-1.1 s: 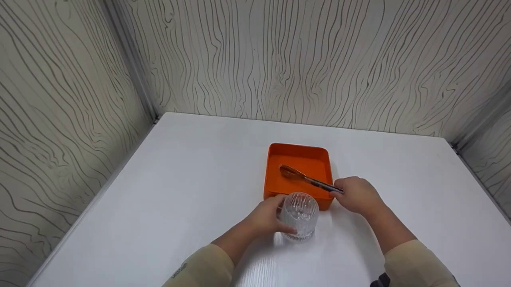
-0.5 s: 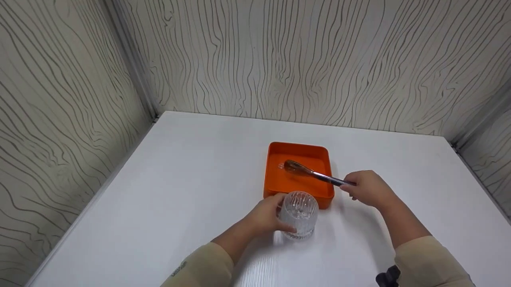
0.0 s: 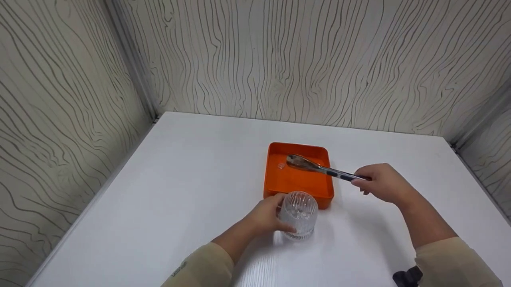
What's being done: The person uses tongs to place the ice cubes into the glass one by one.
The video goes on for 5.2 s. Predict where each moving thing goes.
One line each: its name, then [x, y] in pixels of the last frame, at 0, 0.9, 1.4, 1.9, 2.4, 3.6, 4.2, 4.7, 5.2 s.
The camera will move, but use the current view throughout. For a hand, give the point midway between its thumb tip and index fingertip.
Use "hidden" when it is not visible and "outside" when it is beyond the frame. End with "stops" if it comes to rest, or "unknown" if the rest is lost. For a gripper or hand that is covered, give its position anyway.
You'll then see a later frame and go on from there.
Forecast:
metal tongs with black grips: [328, 171] [344, 201] [345, 199] [338, 184] [321, 172] [303, 174] [302, 174] [315, 168] [332, 167]
small clear ice cube: [292, 161] [299, 197] hidden hidden hidden hidden hidden hidden hidden
small clear ice cube: [281, 167] [281, 167] [281, 167] [281, 167] [281, 167] hidden hidden [288, 158] [300, 154]
right hand: [358, 192] [379, 218] [379, 218] [371, 205] [348, 195] [325, 196] [327, 195] [341, 191] [363, 192]

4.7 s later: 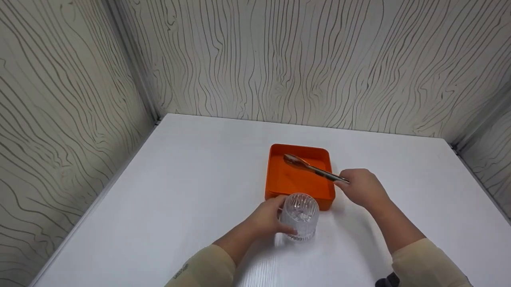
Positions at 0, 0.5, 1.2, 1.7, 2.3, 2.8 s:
metal tongs with black grips: [316, 170] [333, 168] [350, 190] [348, 207] [349, 205] [364, 180]
small clear ice cube: [289, 159] [301, 155] [307, 180] [304, 201] hidden hidden
right hand: [342, 193] [364, 193] [384, 210] [385, 224] [381, 223] [389, 208]

